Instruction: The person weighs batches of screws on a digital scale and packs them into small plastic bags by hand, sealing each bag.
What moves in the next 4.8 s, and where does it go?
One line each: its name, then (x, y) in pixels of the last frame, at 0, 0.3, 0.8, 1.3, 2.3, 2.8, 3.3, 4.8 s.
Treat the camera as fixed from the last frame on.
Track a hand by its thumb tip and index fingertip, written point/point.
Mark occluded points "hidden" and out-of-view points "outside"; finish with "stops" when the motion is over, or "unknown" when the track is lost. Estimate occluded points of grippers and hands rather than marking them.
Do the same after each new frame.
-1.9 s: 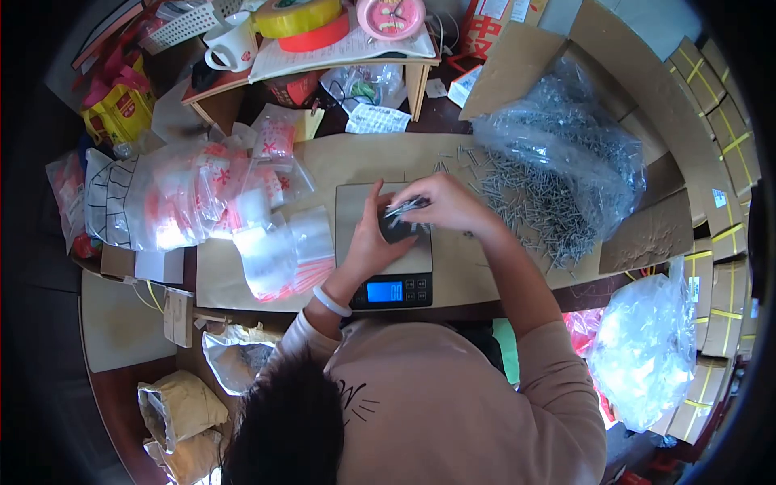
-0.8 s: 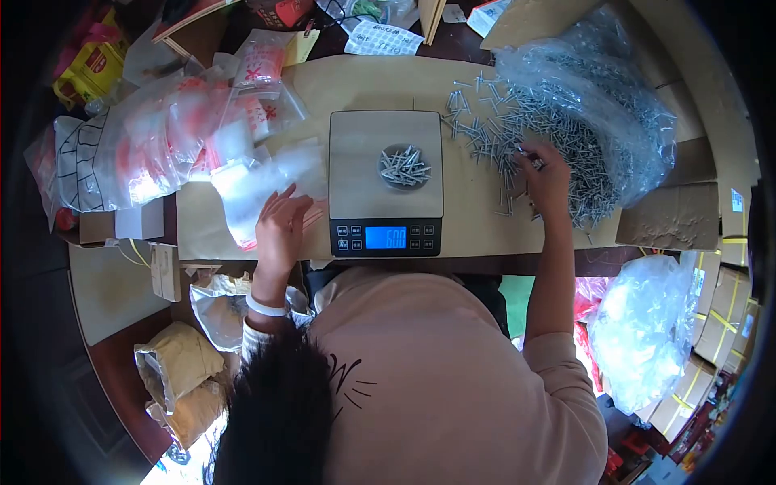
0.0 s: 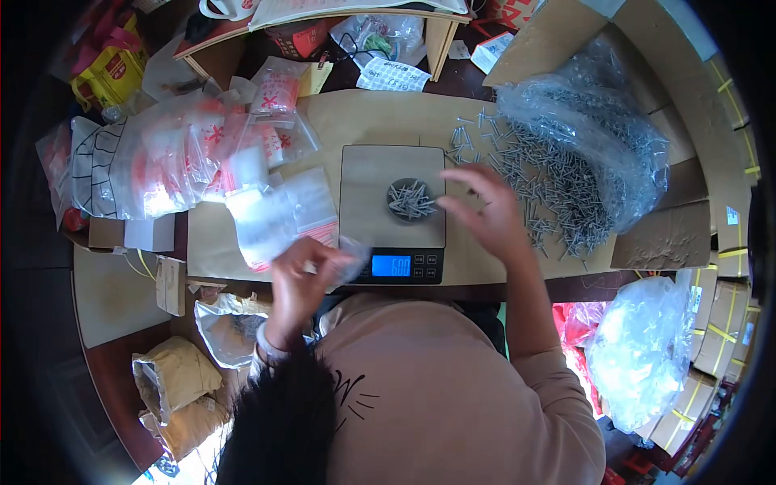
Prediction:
small round gray cup: (411, 201) (411, 201) (411, 201) (424, 195) (422, 186) (407, 207) stops
batch of silver screws: (411, 200) (411, 200) (411, 200) (427, 189) (383, 220) (380, 240) (376, 262) (323, 294)
small clear zip bag: (348, 262) (410, 307) (332, 245) (381, 228) (385, 207) (387, 261) (383, 259) (327, 284)
left hand: (345, 259)/(339, 257) (408, 306)/(402, 294) (319, 246)/(306, 256) (381, 242)/(382, 235) (376, 209)/(376, 206) (391, 267)/(392, 251) (386, 264)/(385, 255) (299, 283)/(280, 269)
right hand: (439, 200)/(441, 180) (409, 293)/(413, 291) (451, 215)/(458, 182) (424, 217)/(424, 171) (418, 207)/(432, 155) (408, 255)/(418, 252) (406, 274)/(435, 263) (404, 261)/(395, 238)

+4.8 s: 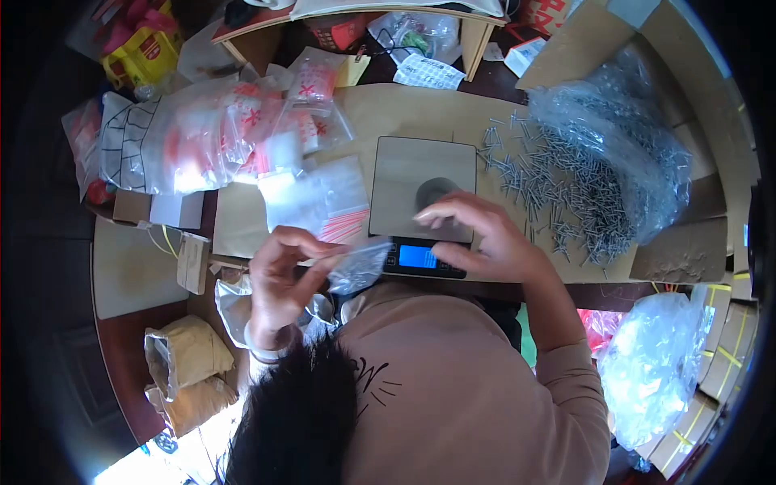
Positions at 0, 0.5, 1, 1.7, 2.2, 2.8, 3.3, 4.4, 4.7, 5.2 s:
small round gray cup: (438, 199) (438, 199) (438, 199) (438, 199) (438, 199) (444, 199) (443, 191) (451, 184) stops
batch of silver screws: (353, 275) (395, 265) (377, 268) (358, 270) hidden hidden hidden hidden hidden hidden
small clear zip bag: (358, 266) (396, 262) (402, 263) (364, 264) hidden hidden hidden hidden hidden hidden
batch of silver screws: hidden hidden hidden hidden (527, 187) (558, 165) (450, 183) stops
left hand: (330, 262)/(313, 247) (377, 266)/(373, 237) (409, 274)/(410, 264) (333, 273)/(339, 267) (305, 270)/(302, 252) (457, 220)/(437, 164) (459, 208)/(448, 156) (339, 218)/(344, 213) (344, 223)/(347, 215) (323, 205)/(329, 196)
right hand: (435, 247)/(428, 225) (423, 252)/(433, 249) (405, 276)/(432, 265) (448, 241)/(451, 212) (518, 200)/(525, 171) (545, 174)/(543, 167) (444, 203)/(443, 199) (489, 181)/(489, 167) (457, 186)/(463, 179) (478, 179)/(481, 164)

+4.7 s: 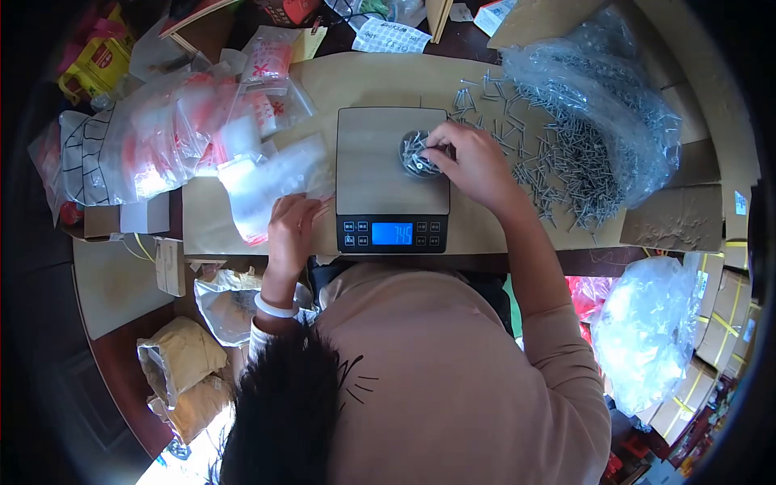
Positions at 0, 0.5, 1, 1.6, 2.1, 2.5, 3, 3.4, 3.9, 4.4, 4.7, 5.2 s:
small round gray cup: (421, 154) (421, 154) (421, 154) (421, 154) (421, 154) (421, 154) (421, 154) (421, 154) (415, 161) (430, 120) (411, 168) (412, 157)
batch of silver screws: (418, 153) (418, 153) (418, 153) (418, 153) (418, 153) (418, 153) (418, 153) (418, 153) (414, 156) (377, 178) (350, 199) (384, 229)
small clear zip bag: hidden (283, 173) (331, 230) (438, 187) (386, 224) (351, 289) (370, 296) (356, 277) (362, 195) (377, 176) (351, 196) (382, 225)
left hand: (309, 206)/(311, 197) (282, 191)/(287, 180) (334, 197)/(320, 198) (419, 189)/(402, 190) (364, 228)/(356, 225) (364, 292)/(359, 268) (386, 314)/(397, 284) (383, 294)/(383, 264) (389, 201)/(373, 180) (415, 187)/(402, 159) (385, 203)/(374, 171) (412, 245)/(412, 221)
right hand: (427, 154)/(433, 146) (450, 146)/(452, 129) (467, 141)/(473, 136) (432, 155)/(432, 157) (478, 159)/(477, 151) (505, 208)/(508, 201) (490, 198)/(486, 186) (484, 186)/(492, 153) (413, 189)/(409, 134) (425, 148)/(433, 92) (404, 204)/(399, 144) (418, 219)/(421, 205)

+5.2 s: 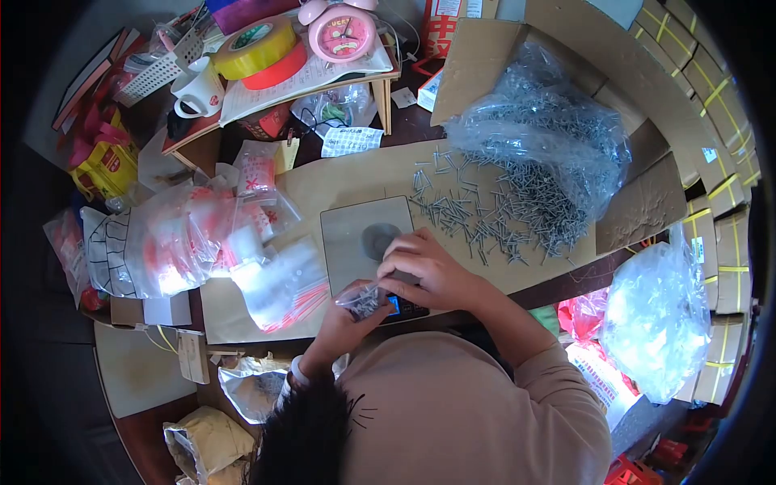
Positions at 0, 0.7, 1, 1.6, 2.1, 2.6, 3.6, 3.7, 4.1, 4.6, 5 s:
batch of silver screws: hidden hidden hidden hidden (438, 205) (460, 200) (391, 226) (392, 229) (390, 234) stops
left hand: (391, 311)/(387, 292) (378, 310)/(377, 304) (362, 307)/(357, 304) (263, 380)/(257, 378) (282, 328)/(277, 323) (321, 314)/(318, 306) (408, 256)/(374, 208) (409, 256)/(375, 208) (408, 256)/(377, 206) (312, 298)/(307, 276) (306, 290)/(306, 285)
right hand: (386, 289)/(386, 279) (380, 311)/(396, 300) (401, 304)/(411, 291) (464, 261)/(487, 207) (429, 209)/(432, 190) (451, 204)/(454, 190) (400, 198)/(391, 207) (400, 200)/(391, 210) (404, 202)/(395, 214) (468, 183)/(477, 178) (399, 227)/(394, 205)

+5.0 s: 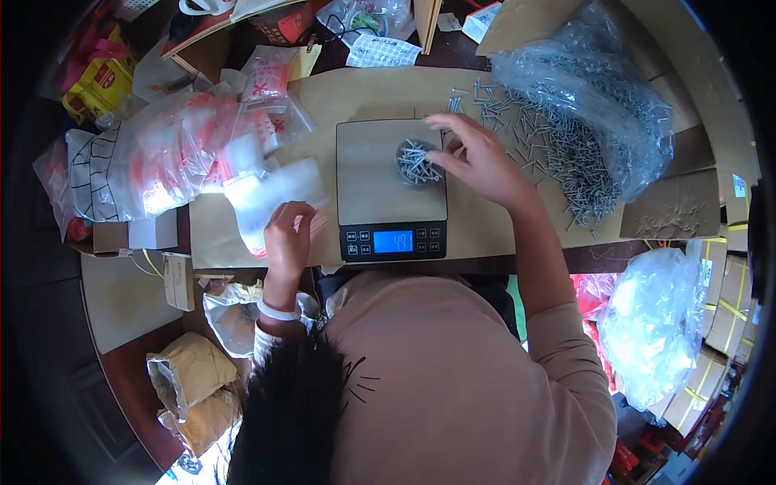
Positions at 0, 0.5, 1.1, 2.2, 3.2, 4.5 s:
small round gray cup: (418, 162) (418, 162) (418, 162) (418, 162) (418, 162) (427, 149)
batch of silver screws: (417, 161) (417, 161) (417, 161) (417, 161) (417, 161) (383, 199)
small clear zip bag: hidden (253, 186) (304, 238) (330, 242) (314, 192) (383, 185)
left hand: (309, 213)/(310, 206) (256, 203)/(261, 188) (297, 217)/(287, 218) (332, 228)/(318, 221) (323, 199)/(306, 206) (376, 189)/(377, 183)
right hand: (434, 152)/(432, 126) (502, 175)/(507, 153) (521, 150)/(522, 138) (422, 142)/(415, 136) (491, 148)/(504, 122) (428, 170)/(438, 125)

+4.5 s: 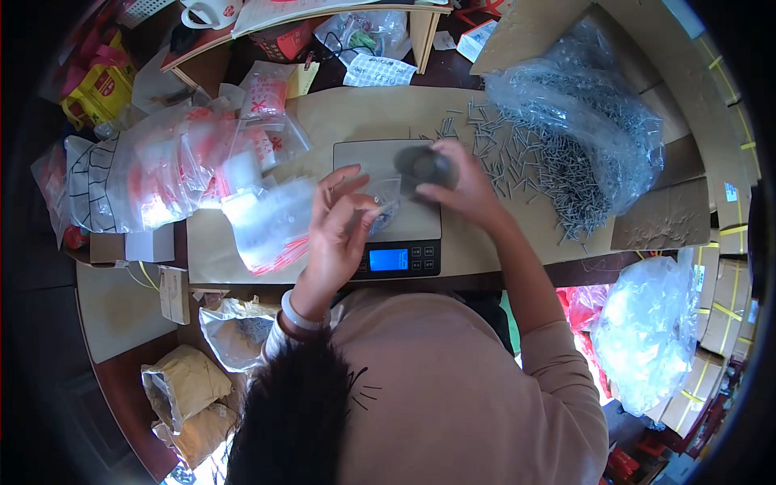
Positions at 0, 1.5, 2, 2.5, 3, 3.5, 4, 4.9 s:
small round gray cup: (422, 170) (403, 193) stops
batch of silver screws: hidden hidden hidden (483, 151) (498, 157) (502, 148) (398, 191) (402, 191)
left hand: (374, 210)/(374, 205) (242, 319)/(242, 312) (278, 278)/(274, 264) (310, 271)/(308, 256) (319, 264)/(320, 252) (346, 259)/(348, 246) (337, 261)/(339, 249) (307, 234)/(308, 226)
right hand: (423, 190)/(433, 147) (533, 152)/(544, 146) (522, 199)/(546, 166) (464, 160)/(485, 115) (488, 154)/(498, 140) (513, 113)/(498, 124) (380, 188)/(391, 181) (470, 164)/(465, 166)

